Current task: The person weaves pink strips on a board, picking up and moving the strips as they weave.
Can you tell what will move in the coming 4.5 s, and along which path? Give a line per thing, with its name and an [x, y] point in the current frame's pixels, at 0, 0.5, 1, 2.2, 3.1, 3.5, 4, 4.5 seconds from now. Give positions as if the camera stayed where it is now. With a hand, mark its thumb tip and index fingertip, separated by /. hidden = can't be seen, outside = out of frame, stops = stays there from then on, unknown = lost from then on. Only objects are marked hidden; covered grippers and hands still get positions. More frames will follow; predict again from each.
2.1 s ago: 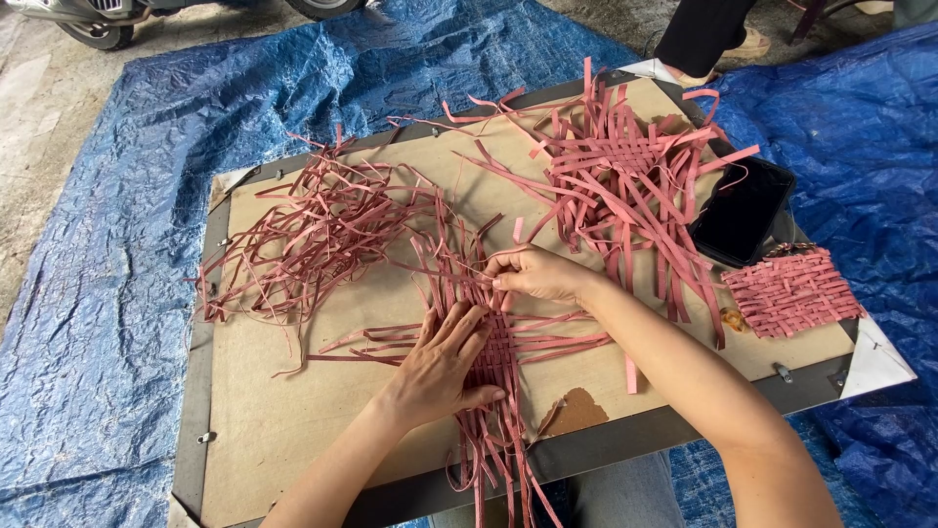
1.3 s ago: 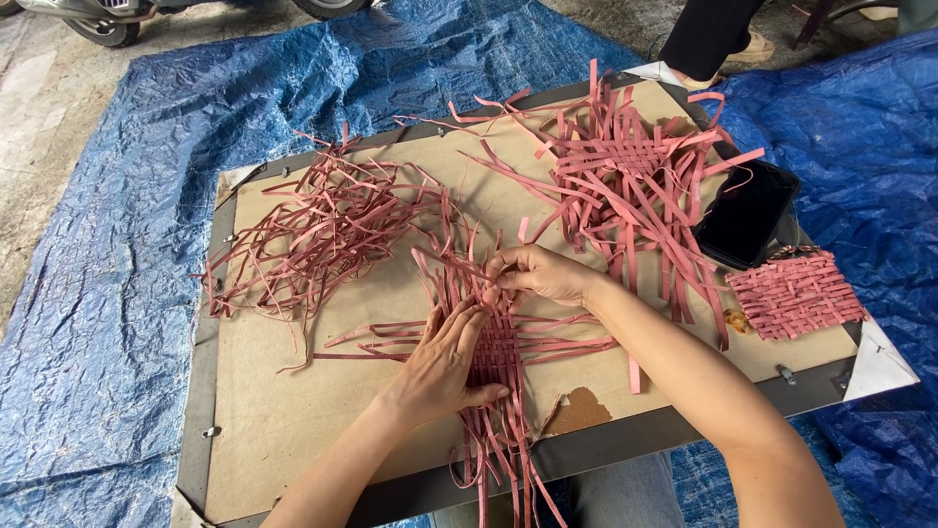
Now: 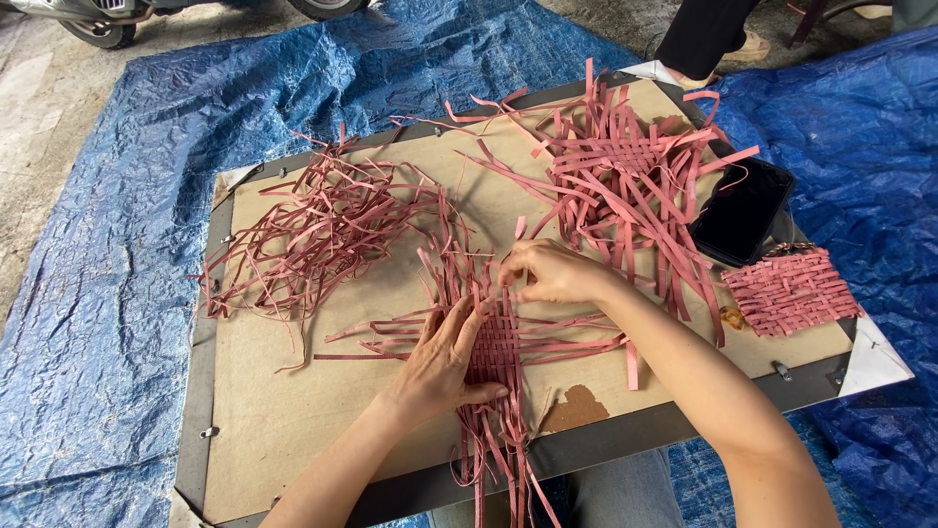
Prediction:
left hand: [508, 394]/[489, 295] [507, 395]/[487, 298] [508, 396]/[486, 296] [512, 392]/[484, 318] [508, 390]/[484, 320] [506, 390]/[485, 327] [506, 392]/[479, 313] [508, 394]/[476, 306]
right hand: [527, 303]/[511, 291] [521, 310]/[516, 294] [507, 307]/[511, 305] [485, 302]/[486, 296] [484, 285]/[488, 288] [488, 283]/[481, 285] [486, 281]/[484, 284] [476, 278]/[478, 273]

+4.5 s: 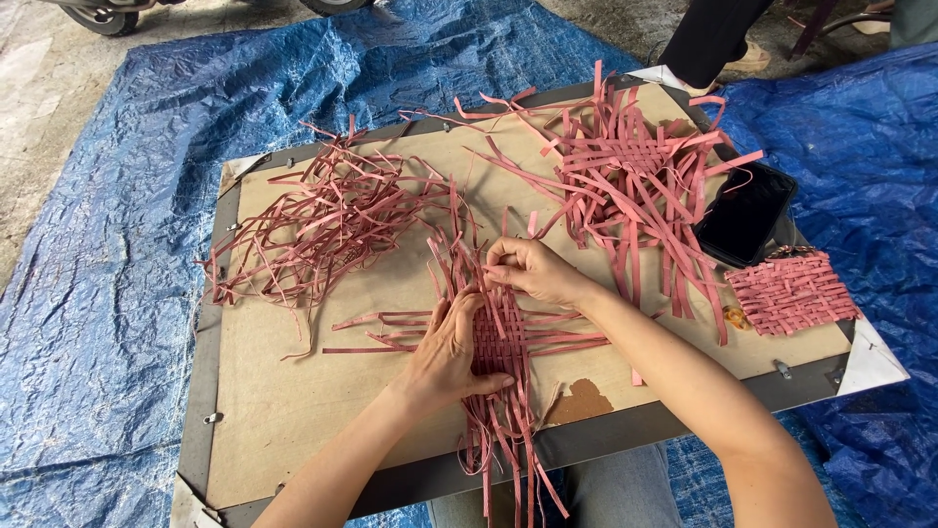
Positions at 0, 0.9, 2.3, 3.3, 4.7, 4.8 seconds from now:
right hand: [484, 271]/[486, 266] [492, 286]/[476, 288] [486, 292]/[490, 292] [495, 282]/[485, 278] [491, 296]/[481, 286] [492, 292]/[477, 275]

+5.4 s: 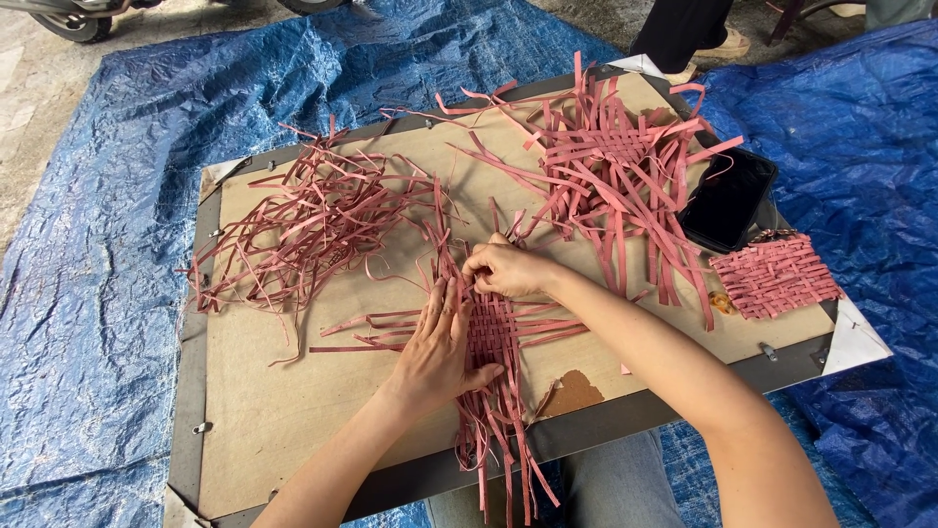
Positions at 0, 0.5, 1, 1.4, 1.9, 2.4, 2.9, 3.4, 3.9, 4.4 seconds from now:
left hand: [503, 366]/[468, 301] [503, 366]/[465, 294] [502, 373]/[465, 287] [503, 376]/[461, 286] [505, 374]/[466, 300] [505, 376]/[466, 301] [505, 374]/[467, 300] [502, 376]/[464, 299] [500, 375]/[450, 292] [503, 374]/[456, 294]
right hand: [479, 288]/[471, 289] [478, 291]/[478, 295] [479, 291]/[482, 293] [474, 297]/[473, 304] [477, 286]/[469, 277] [505, 263]/[481, 261] [516, 274]/[501, 270] [528, 305]/[529, 306] [465, 302]/[456, 302] [465, 287]/[463, 289]

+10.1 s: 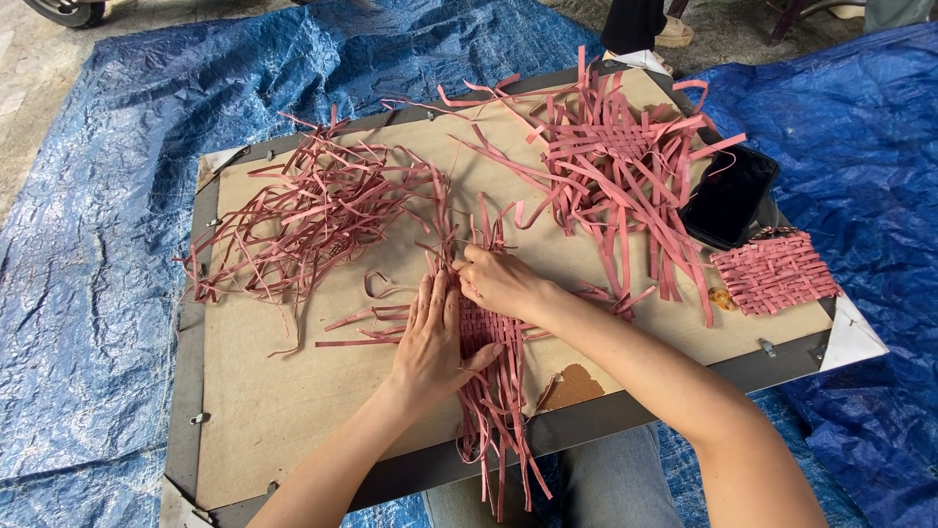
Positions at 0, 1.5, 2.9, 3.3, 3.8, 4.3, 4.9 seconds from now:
right hand: [468, 280]/[470, 284] [476, 275]/[451, 270] [466, 280]/[465, 275] [472, 268]/[463, 267] [473, 270]/[461, 260] [474, 272]/[464, 267] [475, 267]/[463, 271]

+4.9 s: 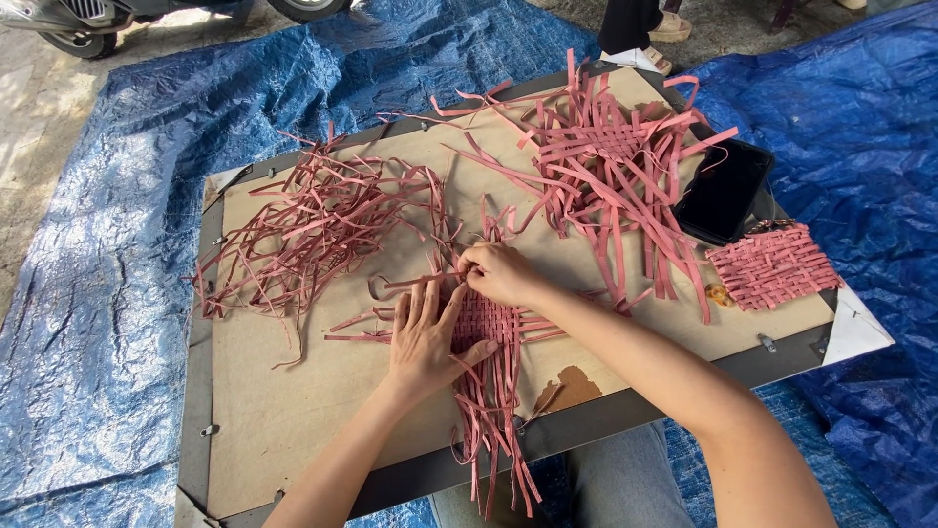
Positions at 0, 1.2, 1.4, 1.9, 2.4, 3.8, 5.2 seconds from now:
left hand: [498, 347]/[461, 288] [493, 344]/[469, 277] [492, 345]/[468, 278] [494, 342]/[453, 279] [494, 341]/[452, 307] [494, 348]/[464, 292] [494, 344]/[445, 286]
right hand: [472, 271]/[461, 276] [469, 273]/[463, 267] [470, 275]/[476, 281] [466, 286]/[460, 283] [471, 267]/[466, 254] [444, 293]/[426, 260] [446, 252]/[444, 250]

